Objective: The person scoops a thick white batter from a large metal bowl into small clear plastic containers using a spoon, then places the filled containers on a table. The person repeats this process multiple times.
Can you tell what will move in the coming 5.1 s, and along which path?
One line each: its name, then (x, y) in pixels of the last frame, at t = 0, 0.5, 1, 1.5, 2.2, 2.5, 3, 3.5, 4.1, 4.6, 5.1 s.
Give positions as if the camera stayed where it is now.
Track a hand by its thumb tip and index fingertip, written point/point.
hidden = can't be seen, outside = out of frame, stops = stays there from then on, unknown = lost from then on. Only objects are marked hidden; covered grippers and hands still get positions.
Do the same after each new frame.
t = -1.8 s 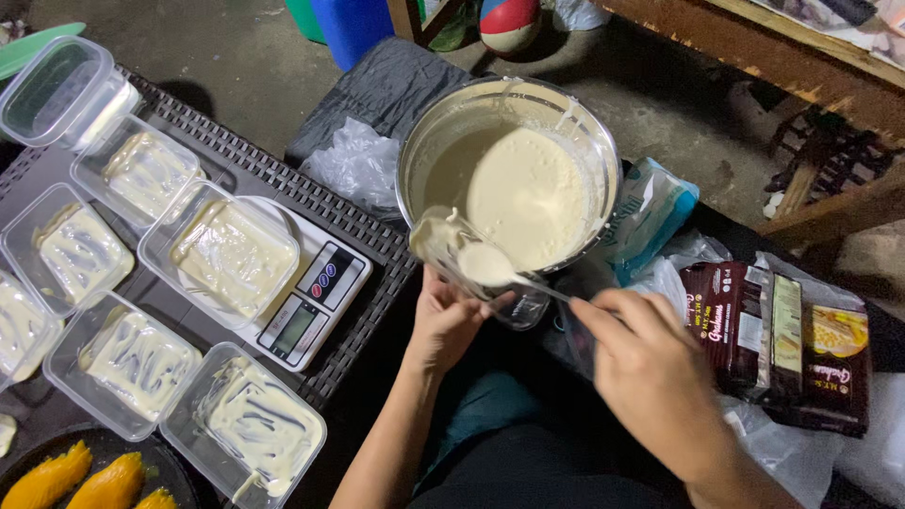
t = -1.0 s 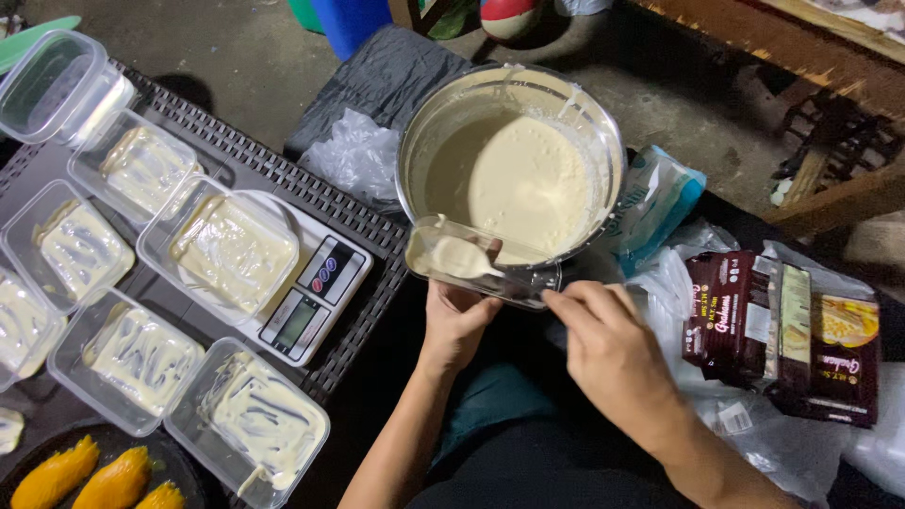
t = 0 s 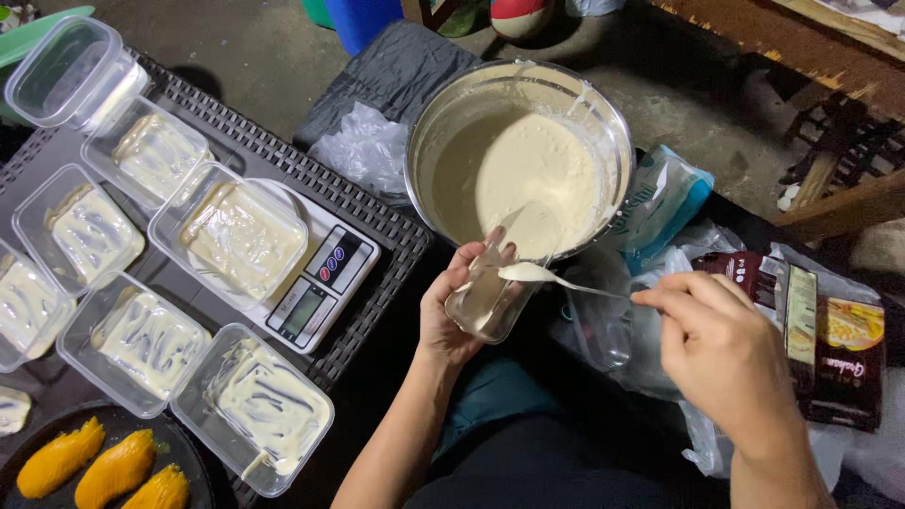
metal spoon: (563, 283) (560, 294) (563, 296) (565, 253) (546, 254) (527, 265) (526, 271) (533, 282) (533, 291) (552, 306) (526, 290)
small narrow clear plastic container: (498, 280) (500, 278) (494, 264) (505, 290) (523, 268) (521, 269) (518, 281) (523, 290) (521, 302) (511, 286) (517, 287)
left hand: (466, 268)/(482, 247) (474, 275)/(482, 245) (469, 265)/(472, 234) (464, 291)/(507, 239) (481, 265)/(490, 225) (483, 273)/(493, 226) (479, 281)/(483, 228) (489, 295)/(483, 234) (488, 302)/(497, 248) (480, 297)/(484, 240) (490, 302)/(503, 258)
right hand: (664, 302)/(640, 298) (672, 316)/(649, 304) (676, 322)/(653, 312) (643, 269)/(633, 254) (603, 312)/(593, 285) (603, 324)/(587, 294) (603, 327)/(585, 299) (599, 342)/(591, 316) (598, 340)/(587, 316) (628, 357)/(621, 328) (591, 352)/(581, 323)

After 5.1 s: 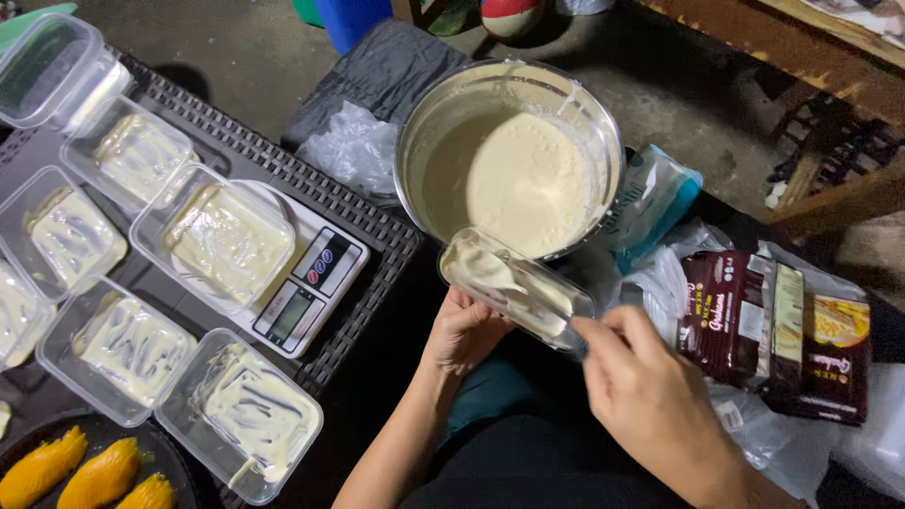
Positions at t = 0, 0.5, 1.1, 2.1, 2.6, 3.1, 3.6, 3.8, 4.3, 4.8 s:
metal spoon: (523, 293) (543, 299) (543, 306) (560, 312) (566, 302) (575, 219) (565, 228) (569, 229) (565, 226) hidden
small narrow clear plastic container: (515, 290) (497, 284) (498, 281) (490, 269) (491, 265) (480, 281) (476, 304) (487, 303) (476, 306) (383, 341)
left hand: (487, 304)/(500, 260) (468, 299)/(483, 252) (470, 297)/(487, 251) (463, 289)/(471, 239) (462, 283)/(465, 235) (447, 293)/(460, 248) (437, 306)/(462, 268) (448, 304)/(475, 268) (438, 309)/(460, 269) (356, 369)/(350, 298)
right hand: (587, 354)/(578, 325) (625, 351)/(613, 328) (631, 356)/(618, 333) (639, 349)/(638, 332) (640, 339)/(628, 319) (633, 241)/(622, 225) (604, 230)/(597, 226) (605, 227)/(602, 220) (599, 212)/(616, 185) (423, 387)/(398, 264)

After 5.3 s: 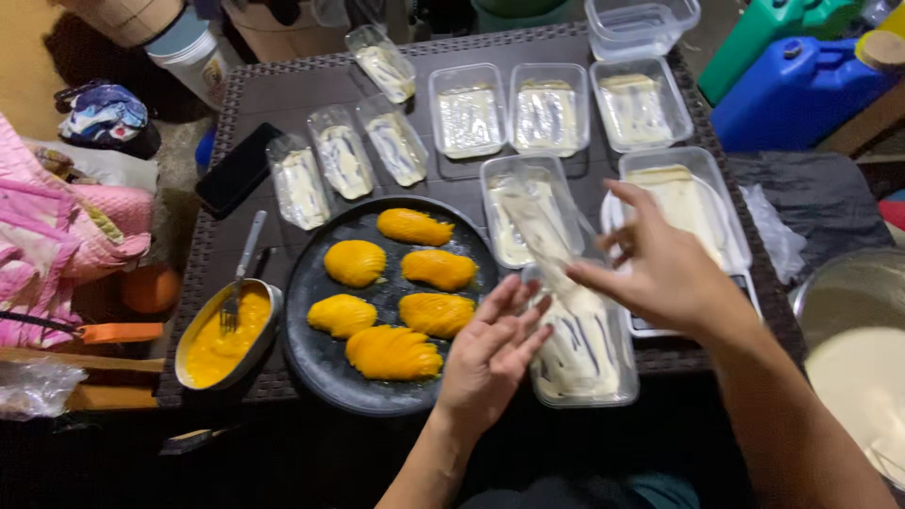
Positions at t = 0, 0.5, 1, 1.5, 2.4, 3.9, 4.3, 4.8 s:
small narrow clear plastic container: (549, 247) (476, 131) (378, 44) (379, 62) hidden hidden hidden hidden
small narrow clear plastic container: hidden hidden hidden hidden hidden (830, 486) (890, 507) (835, 447)
left hand: (510, 322)/(518, 277) (427, 298)/(436, 268) (425, 175)/(427, 169) (415, 171)/(421, 162) (795, 454)/(820, 463) (785, 497)/(774, 487) (806, 474)/(792, 475) (846, 436)/(810, 400)
right hand: (571, 275)/(615, 181) (477, 152)/(519, 84) (387, 73)/outside (377, 89)/(391, 31) outside outside outside (903, 481)/(897, 478)

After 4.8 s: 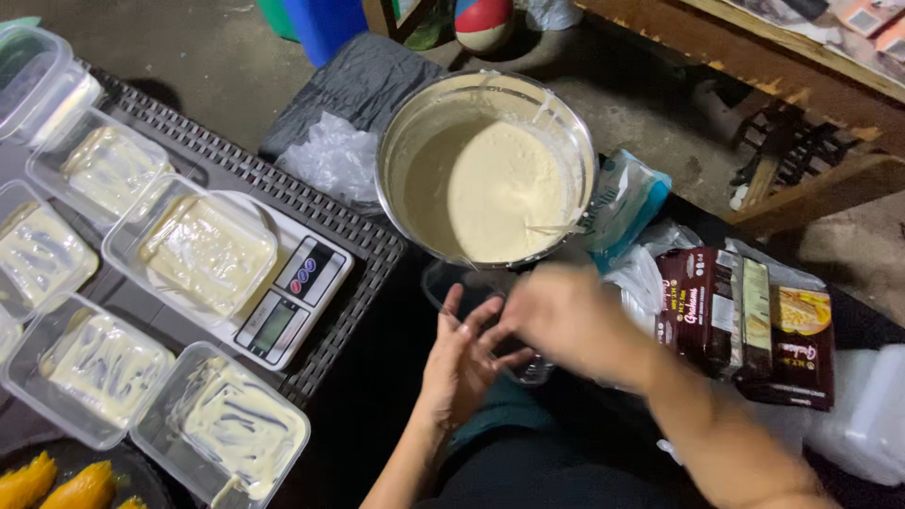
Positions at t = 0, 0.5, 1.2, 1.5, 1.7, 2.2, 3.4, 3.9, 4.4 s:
metal spoon: (554, 229) (544, 220) (530, 209) (526, 214) (534, 193) (528, 205) (485, 267) (508, 275) (491, 267)
small narrow clear plastic container: (485, 320) (453, 303) (440, 249) (443, 247) (442, 249) (502, 218) (443, 232) (452, 284) (470, 268)
left hand: (465, 322)/(461, 287) (407, 301)/(436, 281) (412, 251)/(428, 240) (413, 244)/(426, 241) (419, 240)/(424, 241) (475, 225)/(473, 205) (435, 260)/(416, 218) (364, 253)/(458, 234) (431, 264)/(456, 226)
right hand: (517, 315)/(519, 311) (547, 217)/(544, 214) (574, 235)/(571, 224) (570, 244)/(567, 233) (579, 229)/(575, 216) (588, 238)/(573, 222) (552, 316)/(536, 291) (591, 305)/(573, 289) (558, 317)/(537, 289)

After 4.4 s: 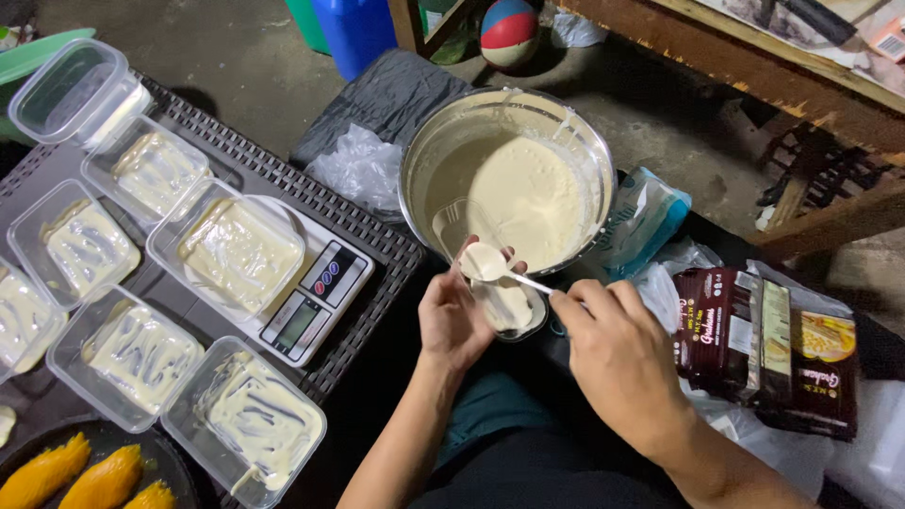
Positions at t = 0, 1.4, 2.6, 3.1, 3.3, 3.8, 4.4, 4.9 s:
metal spoon: (512, 274) (495, 274) (502, 278) (519, 305) (506, 281) (513, 299) (507, 283) (528, 269)
small narrow clear plastic container: (491, 276) (488, 281) (494, 275) (470, 272) (481, 275) (465, 270) (477, 277) (474, 262)
left hand: (454, 270)/(479, 235) (452, 275)/(477, 241) (467, 287)/(469, 243) (429, 274)/(462, 242) (440, 273)/(481, 247) (425, 275)/(444, 243) (435, 275)/(478, 250) (442, 264)/(459, 234)
right hand: (576, 326)/(556, 297) (553, 330)/(542, 300) (544, 333)/(536, 300) (581, 358)/(564, 324) (568, 334)/(556, 308) (580, 351)/(562, 319) (559, 330)/(548, 305) (602, 314)/(582, 297)

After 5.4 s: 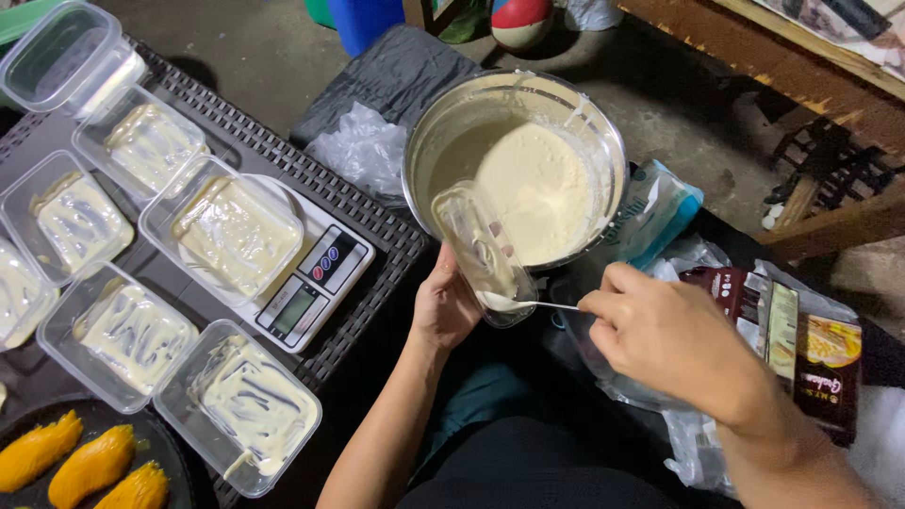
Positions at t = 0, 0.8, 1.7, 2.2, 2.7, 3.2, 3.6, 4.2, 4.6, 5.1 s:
metal spoon: (534, 303) (586, 218) (568, 240) (570, 240) (517, 282) hidden hidden hidden hidden hidden
small narrow clear plastic container: (482, 253) (474, 265) (475, 291) (478, 292) (379, 322) (73, 481) outside outside outside outside
left hand: (451, 251)/(467, 214) (433, 259)/(475, 242) (441, 287)/(472, 262) (442, 289)/(474, 265) (362, 325)/(384, 281) (123, 496)/(139, 427) outside/(26, 485) outside outside (267, 406)/(310, 351)
right hand: (595, 322)/(587, 307) (640, 266)/(633, 239) (600, 241)/(597, 234) (604, 229)/(603, 224) (430, 390)/(427, 267) (221, 445)/(161, 331) outside outside outside (46, 372)/outside

